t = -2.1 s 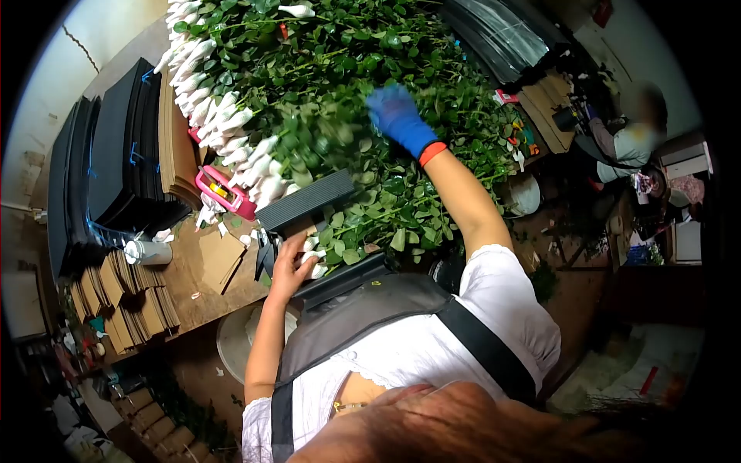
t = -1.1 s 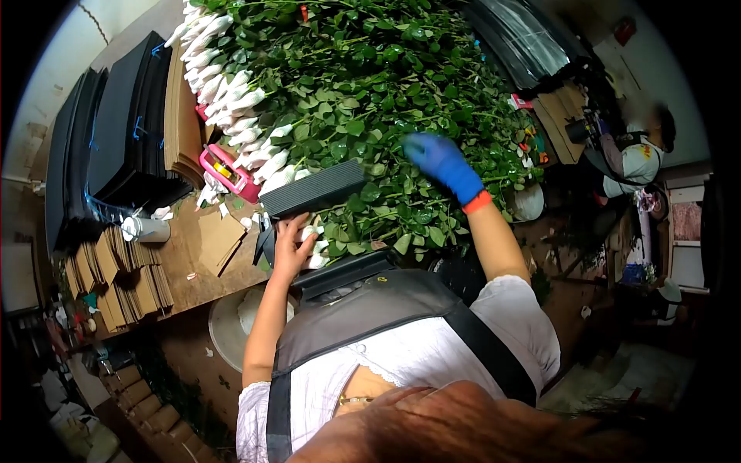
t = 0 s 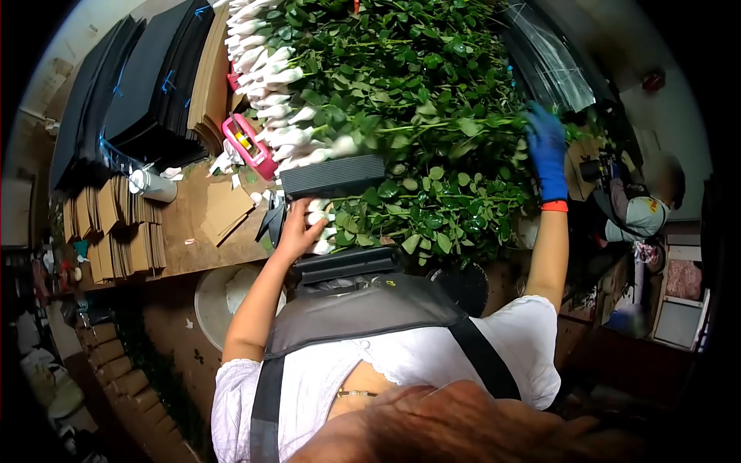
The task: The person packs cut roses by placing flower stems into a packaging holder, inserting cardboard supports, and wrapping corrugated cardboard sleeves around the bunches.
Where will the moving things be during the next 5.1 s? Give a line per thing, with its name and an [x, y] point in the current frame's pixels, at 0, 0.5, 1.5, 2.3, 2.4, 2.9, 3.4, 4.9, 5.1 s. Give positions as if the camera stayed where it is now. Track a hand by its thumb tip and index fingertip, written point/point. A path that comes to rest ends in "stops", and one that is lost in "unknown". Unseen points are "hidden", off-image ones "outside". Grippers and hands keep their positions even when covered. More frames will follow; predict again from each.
leafy rose with white bud net: [446, 130] [436, 48] hidden hidden hidden hidden hidden hidden hidden
bunch of pale pink roses: [394, 219] [394, 219] [394, 219] [394, 219] [394, 219] [394, 219] [394, 219] [355, 211] [354, 213]
left hand: [325, 222]/[313, 200] [324, 221]/[311, 199] [316, 211]/[306, 204] [295, 209]/[300, 217] [273, 211]/[281, 218] [302, 215]/[303, 221] [313, 233]/[306, 241] [301, 243]/[293, 216] [305, 244]/[299, 212]
right hand: [542, 127]/[537, 109] [515, 134]/[521, 120] [341, 203]/[348, 194] [342, 205]/[351, 193] [341, 206]/[350, 192] [342, 216]/[347, 194] [341, 230]/[347, 195] [337, 239]/[340, 238] [338, 240]/[341, 238]

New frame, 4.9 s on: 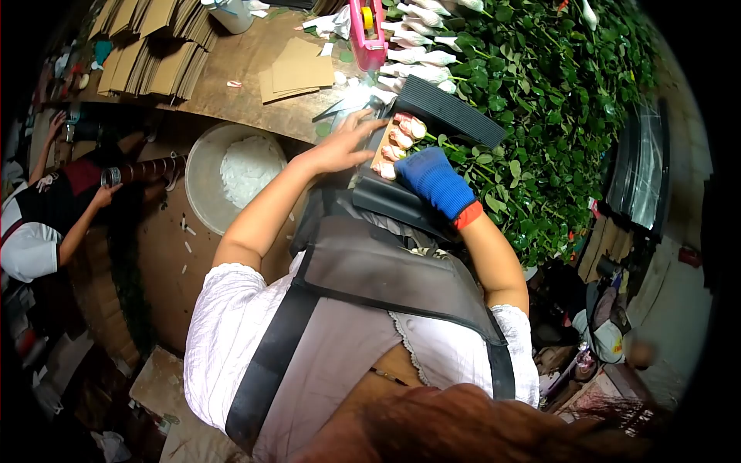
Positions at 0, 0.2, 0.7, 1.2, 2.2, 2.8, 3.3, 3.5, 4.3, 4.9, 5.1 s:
black corrugated cardboard sleeve: [445, 120] [445, 120] [445, 120] [445, 120] [445, 120] [445, 120] [445, 120] [445, 120] [445, 120] [424, 148] [423, 146]
bunch of pale pink roses: [412, 149] [413, 149] [413, 145] [411, 145] [412, 150] [414, 151] [407, 152] [405, 154] [432, 148] hidden hidden
left hand: [371, 154]/[381, 123] [373, 157]/[388, 123] [390, 175]/[387, 118] [398, 166]/[395, 125] [402, 153]/[396, 134] [406, 139]/[383, 109] [405, 142]/[397, 126] [404, 142]/[395, 124] [406, 141]/[396, 123] [388, 125]/[390, 116] [395, 137]/[390, 131]
right hand: [407, 172]/[409, 173] [409, 174]/[412, 174] [405, 176]/[409, 174] [404, 169]/[413, 163] [419, 141]/[425, 135] [422, 143]/[431, 140] [411, 128]/[423, 131] [414, 135]/[421, 130] [489, 240]/[483, 218] [418, 173]/[430, 157] [416, 167]/[430, 148]

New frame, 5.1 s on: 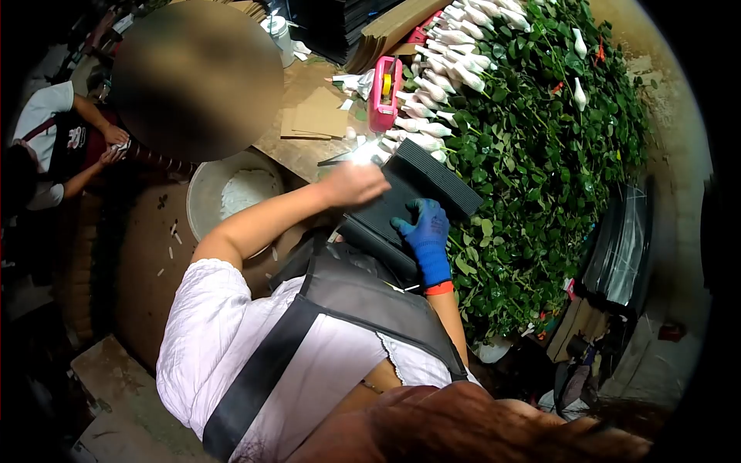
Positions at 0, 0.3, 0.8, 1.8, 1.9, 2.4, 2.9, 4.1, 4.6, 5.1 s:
black corrugated cardboard sleeve: [408, 206] [408, 206] [437, 180] [421, 204] stops
brown cardboard square: [316, 120] [316, 120] [317, 115] [409, 210] [401, 209] [390, 208] [388, 204] [391, 205] [391, 206] [396, 201]
leafy rose with white bud net: hidden hidden hidden hidden hidden hidden hidden hidden [543, 169] [433, 259]
left hand: [383, 191]/[381, 185] [394, 223]/[415, 196] [401, 219]/[416, 198] [398, 219]/[409, 203] [390, 219]/[401, 201] [384, 208]/[391, 203] [388, 217]/[392, 210] [390, 211]/[395, 208] [386, 212]/[391, 208] [379, 231]/[400, 196]
right hand: [398, 222]/[413, 208] [400, 229]/[411, 221] [316, 128]/[316, 103] [406, 217]/[409, 222] [405, 216]/[408, 225] [399, 214]/[405, 224] [513, 217]/[519, 206] [498, 209]/[499, 210] [575, 223]/[580, 198] [469, 290]/[464, 272]

